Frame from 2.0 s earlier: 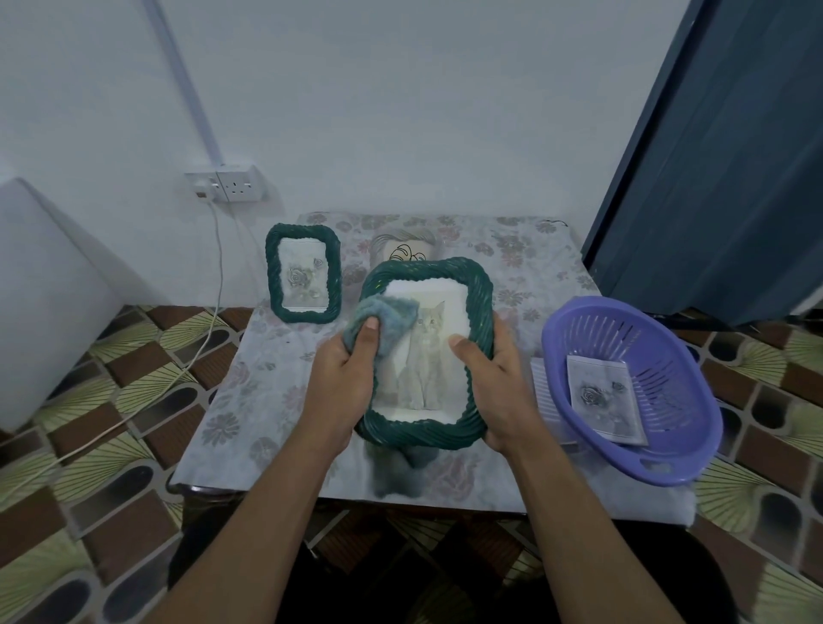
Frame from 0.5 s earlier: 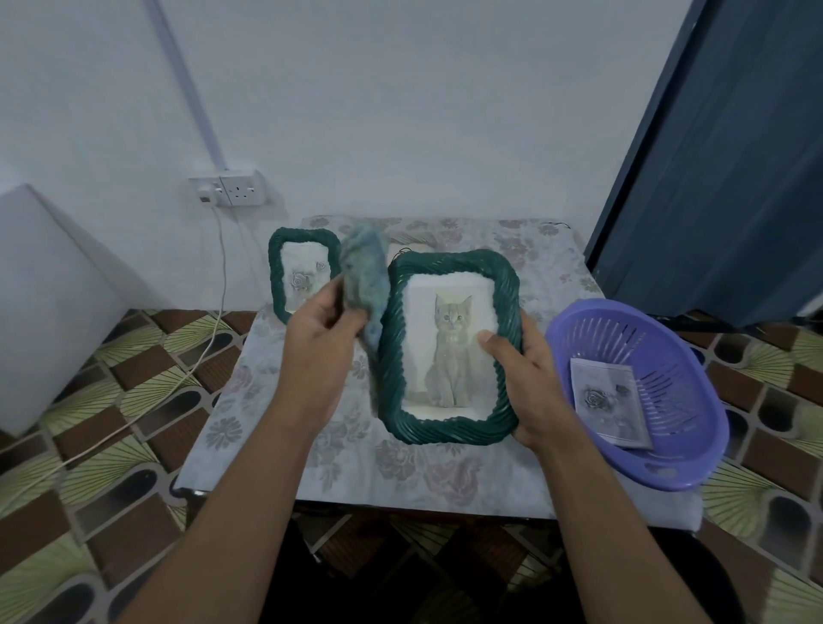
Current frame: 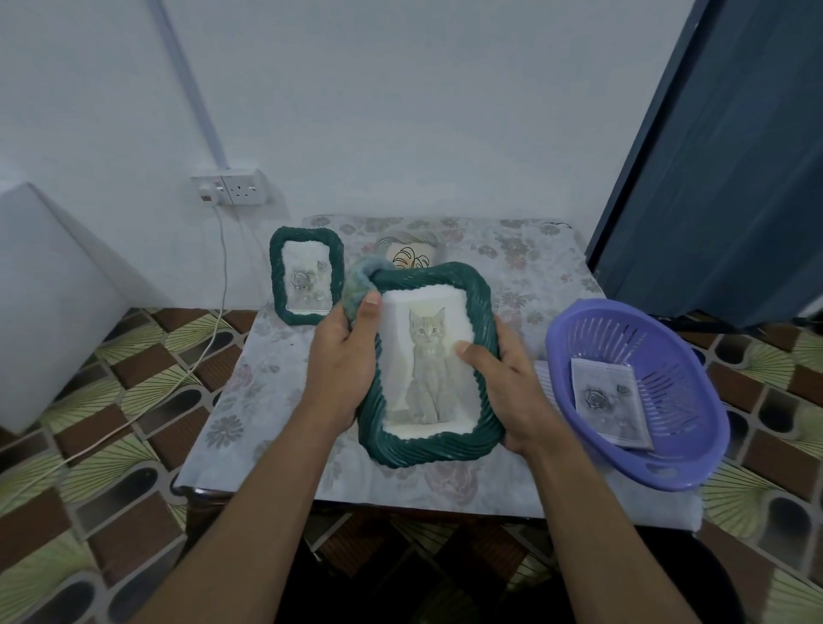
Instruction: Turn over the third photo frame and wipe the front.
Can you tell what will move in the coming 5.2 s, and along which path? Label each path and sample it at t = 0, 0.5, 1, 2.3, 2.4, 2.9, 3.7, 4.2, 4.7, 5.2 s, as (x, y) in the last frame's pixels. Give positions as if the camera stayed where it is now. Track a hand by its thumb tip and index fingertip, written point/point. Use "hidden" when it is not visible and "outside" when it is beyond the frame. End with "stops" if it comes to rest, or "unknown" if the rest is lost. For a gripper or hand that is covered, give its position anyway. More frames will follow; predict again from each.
green photo frame with sitting cat picture: (430, 364) (421, 374) (426, 363) (424, 401) (417, 393) (433, 425) (429, 392) (444, 384) (435, 390) (430, 385)
blue-green towel: (361, 283) (355, 293) (324, 266) (334, 342) (322, 348) (335, 337) (355, 350) (341, 351) (376, 359) (374, 363)
left hand: (376, 284)/(390, 299) (369, 312)/(379, 298) (323, 289)/(325, 280) (423, 311)/(415, 258) (408, 295)/(399, 250) (428, 313)/(421, 267) (343, 296)/(337, 314) (311, 300)/(318, 342) (370, 299)/(409, 281) (363, 293)/(387, 316)
right hand: (454, 342)/(456, 305) (447, 352)/(444, 319) (453, 358)/(449, 314) (438, 401)/(447, 383) (436, 406)/(453, 382) (421, 399)/(400, 360) (470, 417)/(456, 380) (484, 410)/(476, 367) (474, 412)/(471, 376) (473, 406)/(462, 368)

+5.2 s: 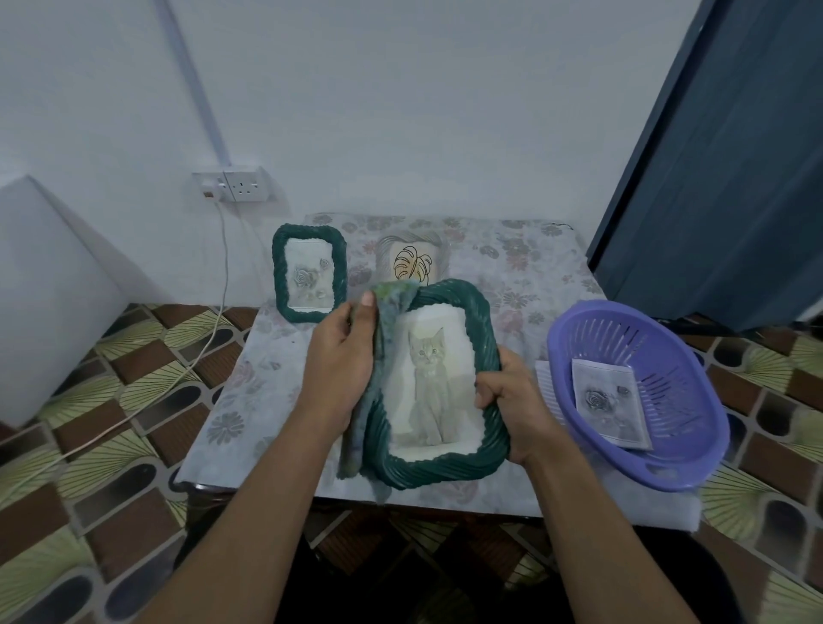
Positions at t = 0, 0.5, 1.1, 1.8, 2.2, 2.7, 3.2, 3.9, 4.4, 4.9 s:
green photo frame with sitting cat picture: (433, 383) (436, 378) (438, 387) (438, 389) (437, 398) (439, 406) (438, 410) (436, 407) (435, 415) (435, 434)
blue-green towel: (378, 360) (379, 369) (371, 380) (354, 349) (361, 375) (362, 383) (365, 397) (347, 401) (353, 400) (353, 418)
left hand: (368, 290)/(392, 314) (375, 292)/(396, 301) (380, 300)/(396, 304) (339, 282)/(375, 293) (406, 313)/(415, 319) (404, 319)/(413, 321) (396, 295)/(407, 329) (419, 310)/(399, 340) (417, 313)/(393, 348) (393, 323)/(391, 361)
right hand: (477, 405)/(466, 367) (478, 395)/(471, 362) (480, 403)/(476, 370) (484, 408)/(485, 380) (482, 417)/(475, 381) (483, 417)/(468, 380) (481, 420)/(481, 387) (477, 411)/(464, 383) (475, 418)/(455, 389) (461, 409)/(422, 374)

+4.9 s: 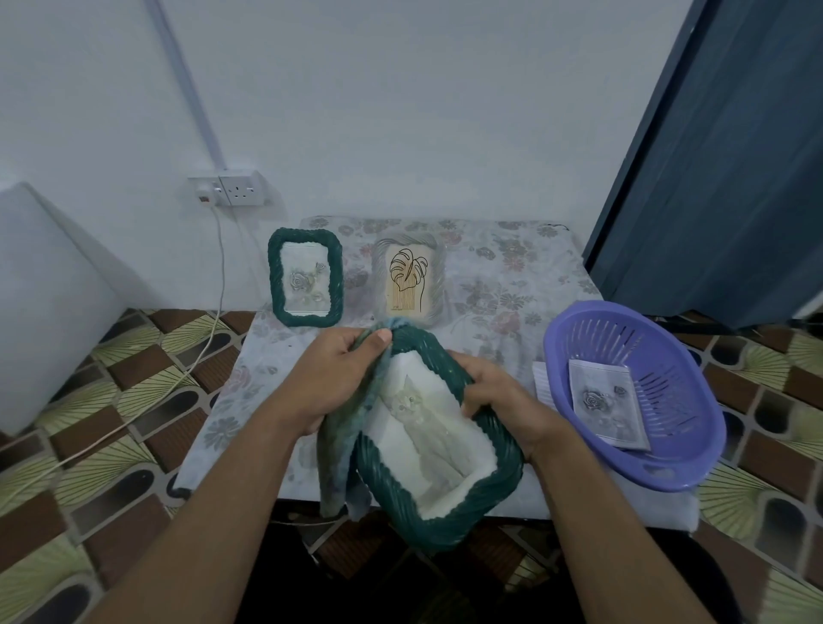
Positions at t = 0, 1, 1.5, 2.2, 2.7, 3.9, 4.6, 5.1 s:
green photo frame with sitting cat picture: (431, 437) (423, 385) (426, 380) (437, 380) (444, 378) (440, 348) (435, 353) (432, 355)
blue-green towel: (348, 422) (319, 381) (383, 434) (396, 431) (397, 429) (381, 339) (376, 347) (362, 391)
left hand: (388, 326)/(386, 364) (400, 320)/(390, 293) (402, 314)/(393, 290) (415, 317)/(409, 285) (428, 329)/(432, 289) (417, 309)/(413, 268) (415, 311)/(404, 275) (315, 295)/(345, 306)
right hand: (457, 412)/(418, 377) (455, 348)/(445, 336) (462, 345)/(453, 341) (448, 339)/(439, 321) (448, 338)/(437, 314) (481, 317)/(471, 301) (465, 323)/(458, 301) (475, 334)/(469, 321)

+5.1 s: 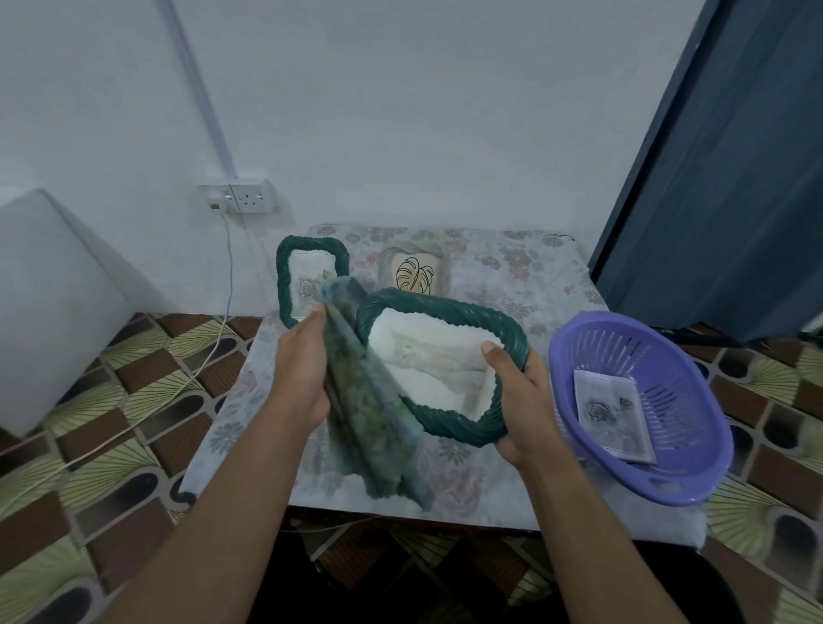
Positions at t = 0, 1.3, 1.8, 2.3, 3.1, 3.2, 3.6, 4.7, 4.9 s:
green photo frame with sitting cat picture: (437, 364) (469, 365) (453, 361) (444, 365) (405, 358) (408, 360) (448, 364) (488, 371) (486, 360)
blue-green towel: (368, 399) (418, 345) (371, 423) (372, 437) (318, 423) stops
left hand: (323, 303)/(352, 314) (434, 377)/(444, 340) (349, 356)/(347, 347) (355, 419)/(351, 403) (392, 360)/(390, 348) (400, 358)/(392, 354) (458, 375)/(446, 339) (455, 357)/(454, 356) (446, 349)/(443, 352)
right hand: (481, 344)/(474, 330) (532, 328)/(485, 325) (537, 349)/(494, 338) (526, 354)/(486, 347) (476, 376)/(494, 345) (459, 368)/(452, 343) (497, 362)/(454, 357) (473, 380)/(444, 377) (480, 365)/(464, 356)

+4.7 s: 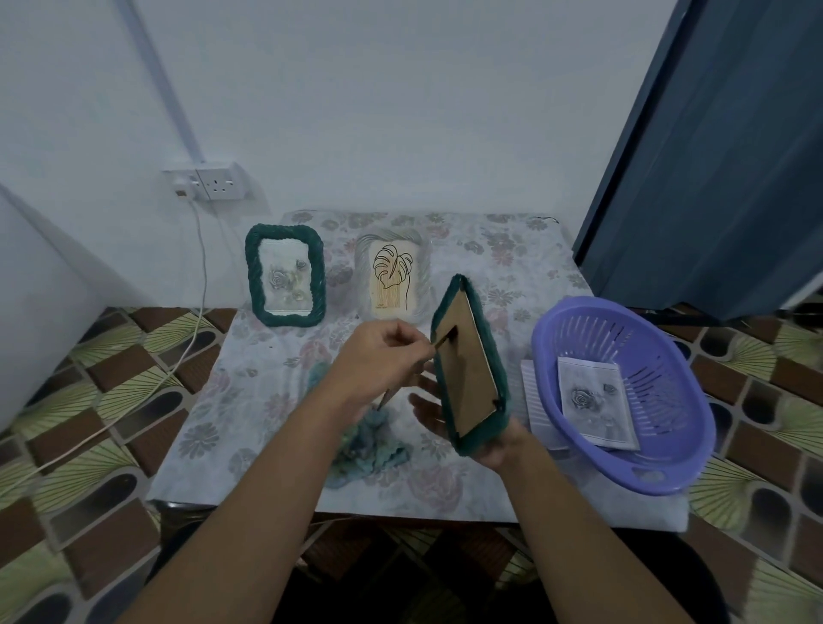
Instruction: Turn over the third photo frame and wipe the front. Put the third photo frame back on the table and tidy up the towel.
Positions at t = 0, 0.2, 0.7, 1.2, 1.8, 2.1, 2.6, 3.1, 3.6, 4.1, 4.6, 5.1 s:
green photo frame with sitting cat picture: (468, 364) (466, 353) (451, 323) (475, 284) (498, 281) stops
stack of printed paper photos: (535, 405) (535, 405) (535, 405) (535, 405) (535, 405) (535, 405) (535, 405) (535, 405) (535, 405) (535, 405) (532, 374) (492, 386)
left hand: (432, 352)/(430, 351) (422, 344)/(419, 346) (401, 310)/(432, 324) (434, 264)/(456, 272) (465, 268)/(485, 275) (461, 267)/(484, 274) (449, 254)/(460, 279) (469, 296)/(457, 291) (522, 390)/(526, 352) (543, 383)/(532, 367) (543, 376)/(528, 363) (470, 378)/(461, 357)
right hand: (453, 373)/(423, 371) (459, 357)/(444, 348) (492, 315)/(497, 290) (514, 282)/(512, 264) (525, 290)/(546, 252) (520, 293)/(544, 254) (518, 288)/(551, 258) (521, 302)/(546, 273) (532, 367)/(540, 360) (544, 362)/(556, 381) (537, 354)/(543, 376) (536, 359)/(565, 335)

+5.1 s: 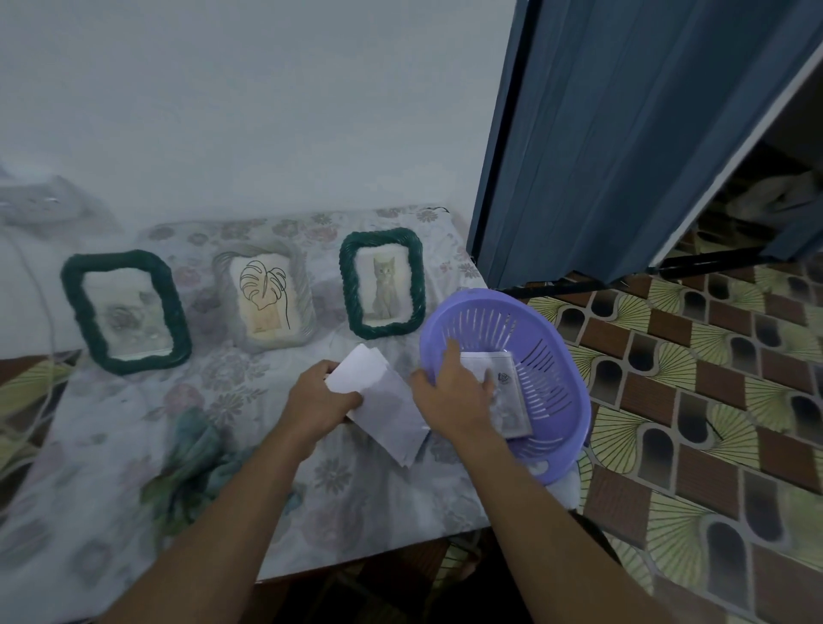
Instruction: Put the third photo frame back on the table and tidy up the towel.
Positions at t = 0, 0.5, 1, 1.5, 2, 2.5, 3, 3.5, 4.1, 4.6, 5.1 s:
stack of printed paper photos: (382, 403) (329, 385) (350, 399) (364, 400) (485, 338) (492, 386) (497, 395) (484, 397) stops
left hand: (360, 398)/(349, 376) (339, 393)/(320, 374) (327, 422)/(327, 378) (325, 405)/(342, 416) (454, 337)/(460, 320) (479, 337)/(477, 356) (480, 335)/(471, 354) (472, 324)/(480, 337) (428, 370)/(415, 352) (421, 364)/(394, 345) (292, 448)/(299, 436)
right hand: (421, 368)/(450, 335) (336, 441)/(343, 399) (373, 424)/(363, 398) (380, 423)/(371, 388) (508, 359)/(505, 337) (498, 378)/(536, 361) (496, 375)/(527, 353) (518, 364)/(515, 338) (518, 370)/(543, 333) (499, 367)/(502, 328) (318, 447)/(295, 428)

